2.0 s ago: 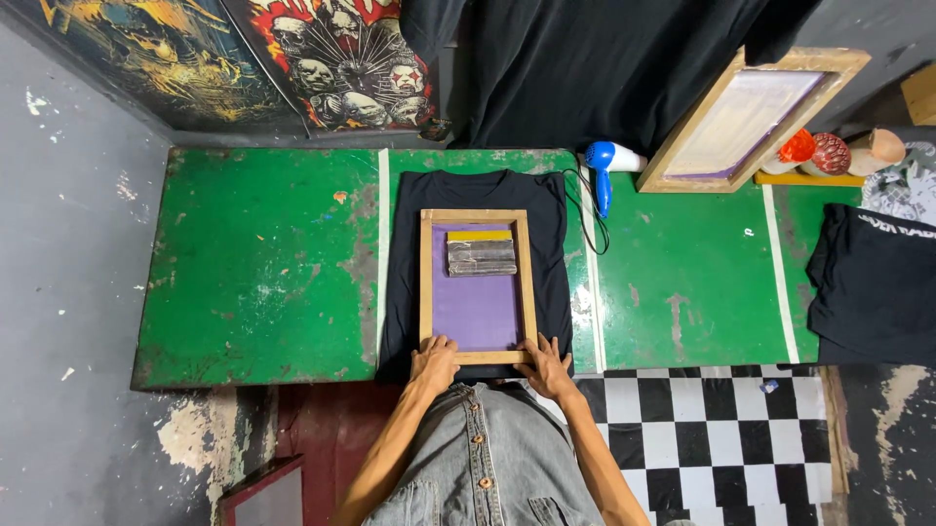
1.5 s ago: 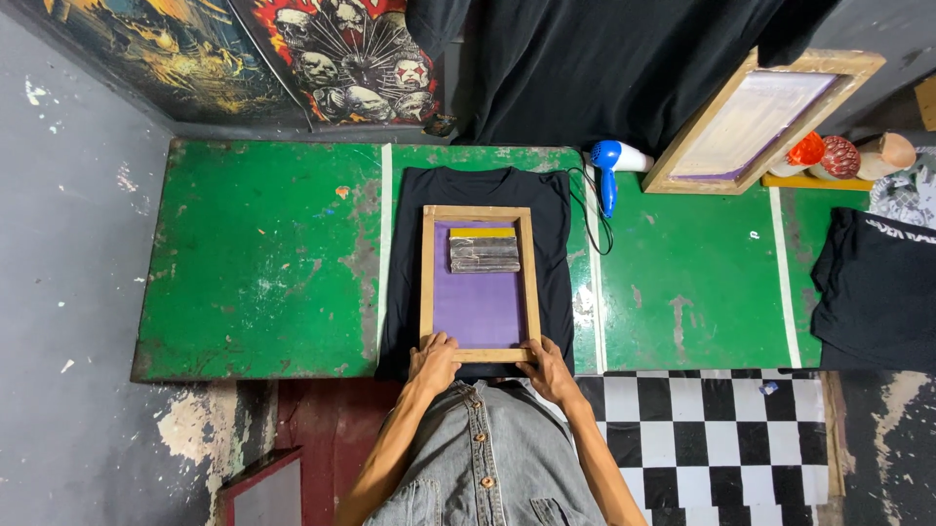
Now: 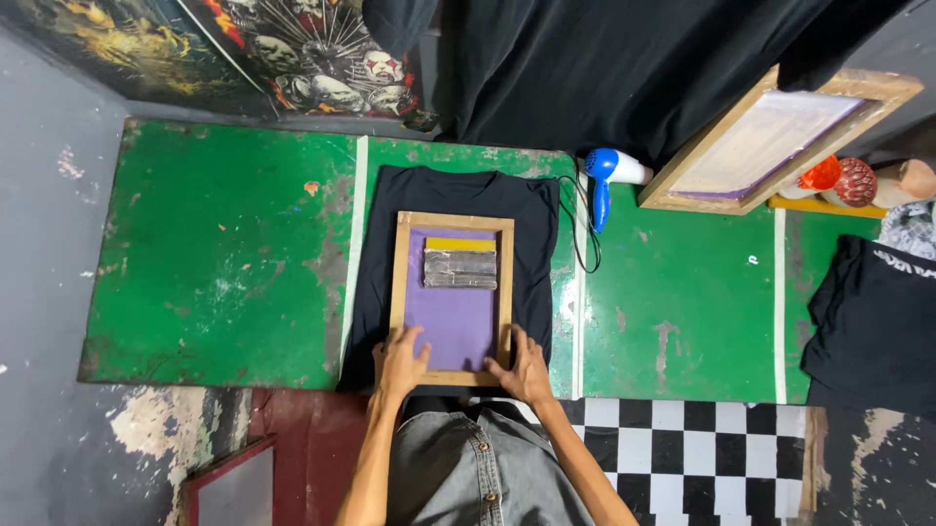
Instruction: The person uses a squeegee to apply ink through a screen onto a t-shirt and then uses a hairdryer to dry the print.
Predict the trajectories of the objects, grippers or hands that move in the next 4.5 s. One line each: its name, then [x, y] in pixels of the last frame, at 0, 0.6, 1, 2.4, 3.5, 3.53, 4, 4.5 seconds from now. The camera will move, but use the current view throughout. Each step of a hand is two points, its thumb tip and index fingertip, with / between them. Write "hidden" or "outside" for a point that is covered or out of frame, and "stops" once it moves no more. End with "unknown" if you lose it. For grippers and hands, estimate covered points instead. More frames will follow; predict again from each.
wooden printing screen with purple mesh and squeegee: [452, 300] [463, 308] [515, 316] [673, 318] [687, 305] stops
blue and white hair dryer: [607, 172] [607, 172] [607, 172] [607, 172] [604, 173] [607, 173] [564, 262] [483, 344]
left hand: [428, 348]/[423, 331] [414, 300]/[400, 288] [469, 314]/[453, 304] [626, 309]/[608, 298] [515, 310]/[512, 321] [512, 312]/[508, 322] [530, 322]/[513, 303] [482, 343]/[485, 345]
right hand: [483, 364]/[509, 327] [505, 315]/[525, 296] [565, 319]/[579, 311] [714, 321]/[727, 318] [582, 211]/[601, 207] [585, 211]/[602, 208] [562, 302]/[572, 281] [537, 395]/[542, 382]

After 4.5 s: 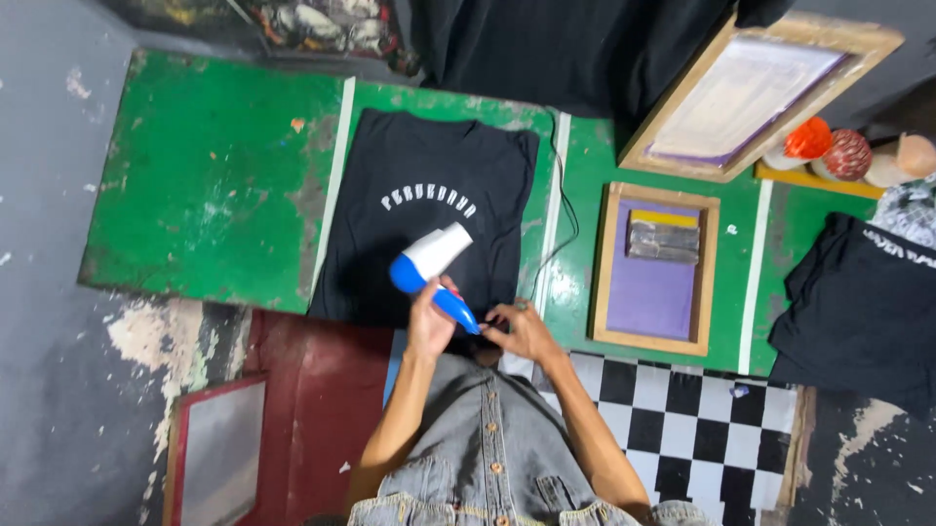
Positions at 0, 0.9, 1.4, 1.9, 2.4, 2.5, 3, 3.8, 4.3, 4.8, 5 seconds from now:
blue and white hair dryer: [426, 270] [322, 227] [305, 225] [342, 241] [294, 196] [309, 203] [306, 201] [323, 221] [313, 200] [315, 191] [292, 169]
left hand: [434, 277]/[437, 280] [354, 237]/[357, 243] [339, 243]/[340, 245] [371, 265]/[370, 265] [326, 218]/[328, 220] [336, 227]/[337, 229] [337, 225]/[335, 227] [354, 250]/[354, 251] [343, 229]/[343, 231] [342, 225]/[342, 227] [325, 199]/[326, 201]
right hand: [482, 331]/[489, 322] [436, 284]/[449, 274] [436, 270]/[449, 266] [385, 237]/[389, 213] [403, 253]/[407, 227] [399, 248]/[406, 223] [374, 239]/[377, 204] [389, 256]/[393, 220] [389, 252]/[392, 216] [388, 241]/[392, 204] [384, 242]/[391, 205]

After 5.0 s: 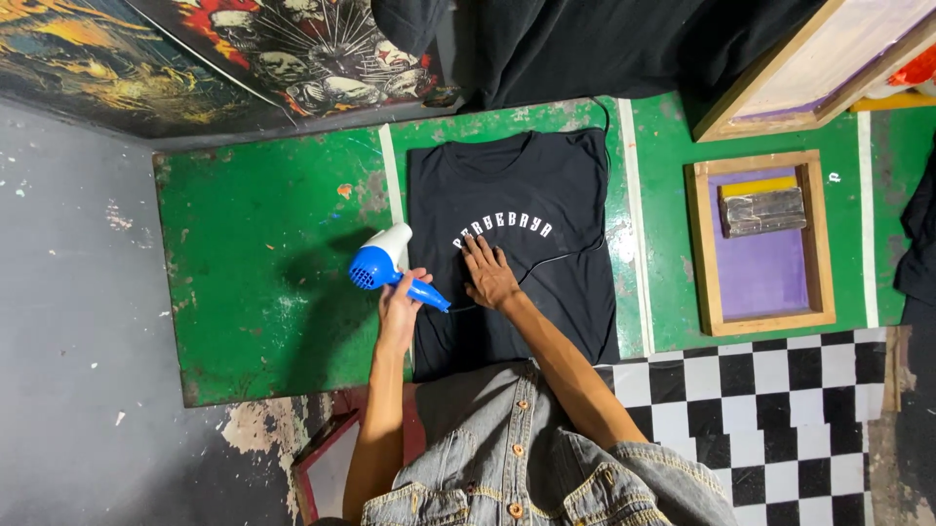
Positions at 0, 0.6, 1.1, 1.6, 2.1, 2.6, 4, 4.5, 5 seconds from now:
blue and white hair dryer: [385, 266] [425, 281] [403, 267] [443, 283] [380, 272] [458, 281] [384, 259] [530, 246] [656, 242]
left hand: [409, 272]/[405, 269] [443, 295]/[441, 291] [425, 278]/[419, 274] [463, 304]/[459, 294] [407, 281]/[401, 275] [478, 300]/[473, 294] [407, 267]/[407, 266] [534, 285]/[525, 267] [438, 249]/[432, 233]
right hand: [469, 290]/[465, 249] [466, 282]/[458, 240] [464, 282]/[458, 238] [468, 285]/[466, 235] [468, 286]/[470, 236] [501, 298]/[494, 263] [503, 265]/[510, 233] [509, 259]/[510, 264] [630, 258]/[631, 260]

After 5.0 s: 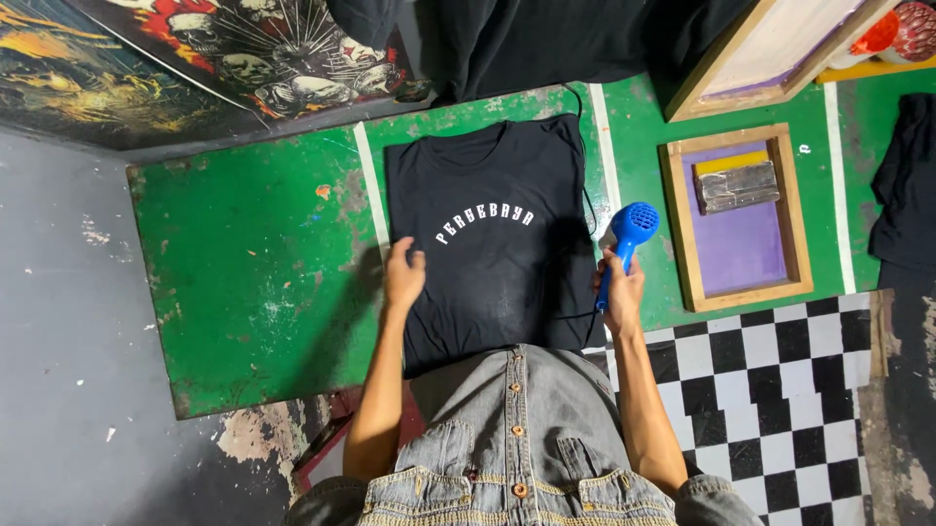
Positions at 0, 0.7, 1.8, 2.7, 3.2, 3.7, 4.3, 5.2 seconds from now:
blue and white hair dryer: [630, 234] [442, 293] [456, 313] [499, 250] [522, 265] [523, 263] [507, 265] [455, 288]
left hand: [419, 253]/[412, 238] [485, 291]/[482, 259] [485, 291]/[490, 269] [494, 290]/[494, 264] [455, 250]/[453, 222] [502, 288]/[489, 258] [463, 253]/[456, 224] [492, 272]/[489, 242]
right hand: [606, 251]/[608, 252] [448, 324]/[455, 318] [466, 339]/[480, 331] [484, 276]/[493, 276] [501, 290]/[508, 299] [511, 290]/[515, 292] [495, 291]/[504, 296] [456, 314]/[466, 315]

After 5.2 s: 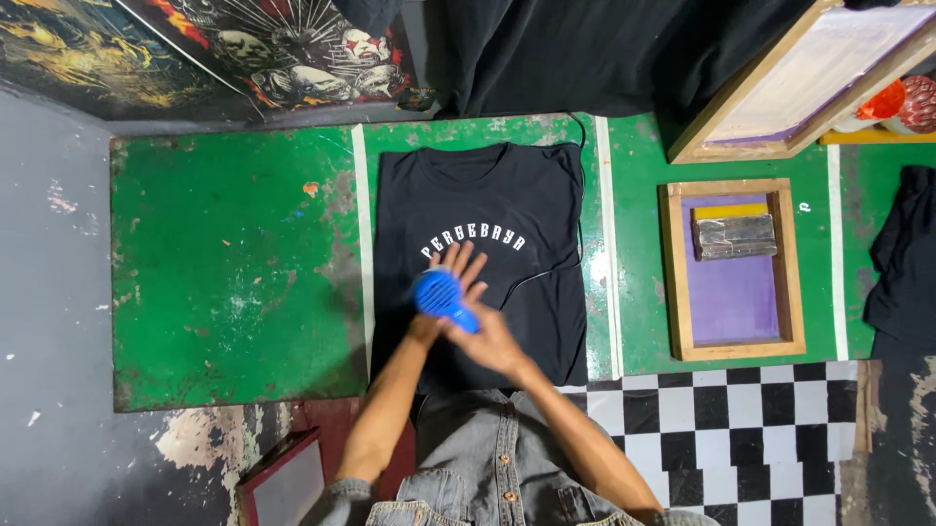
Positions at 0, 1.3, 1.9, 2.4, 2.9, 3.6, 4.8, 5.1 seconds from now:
blue and white hair dryer: [442, 297] [560, 241] [478, 319] [604, 265] [466, 309] [559, 267] [491, 301] [461, 322]
left hand: [483, 288]/[484, 257] [453, 261]/[447, 233] [476, 319]/[483, 286] [445, 264]/[434, 234] [476, 308]/[486, 275] [473, 284]/[466, 253] [488, 299]/[487, 267] [486, 310]/[494, 271]
right hand: [439, 323]/[450, 326] [530, 258]/[535, 273] [464, 340]/[479, 348] [568, 276]/[572, 286] [458, 335]/[468, 337] [536, 290]/[542, 302] [475, 328]/[482, 328] [454, 351]/[458, 346]

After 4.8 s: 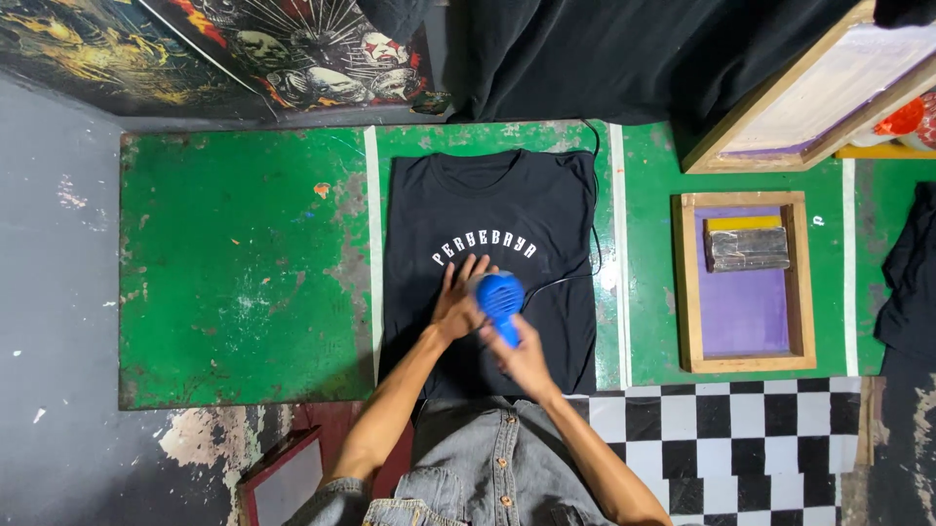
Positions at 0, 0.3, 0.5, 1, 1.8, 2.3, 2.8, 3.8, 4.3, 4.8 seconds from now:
blue and white hair dryer: [499, 301] [467, 321] [547, 282] [607, 288] [545, 278] [608, 271] [487, 299] [487, 293] [623, 281] [443, 316]
left hand: [495, 299]/[494, 266] [493, 309]/[501, 270] [483, 274]/[485, 247] [482, 261]/[474, 233] [473, 275]/[476, 246] [484, 270]/[477, 238] [486, 283]/[506, 257] [520, 284]/[529, 257] [474, 250]/[472, 222] [527, 300]/[538, 270]
right hand: [482, 328]/[489, 328] [460, 350]/[465, 345] [522, 305]/[526, 310] [579, 295]/[578, 304] [523, 301]/[525, 303] [576, 283]/[580, 284] [483, 331]/[484, 323] [478, 323]/[480, 320] [590, 289]/[589, 292] [444, 351]/[445, 341]

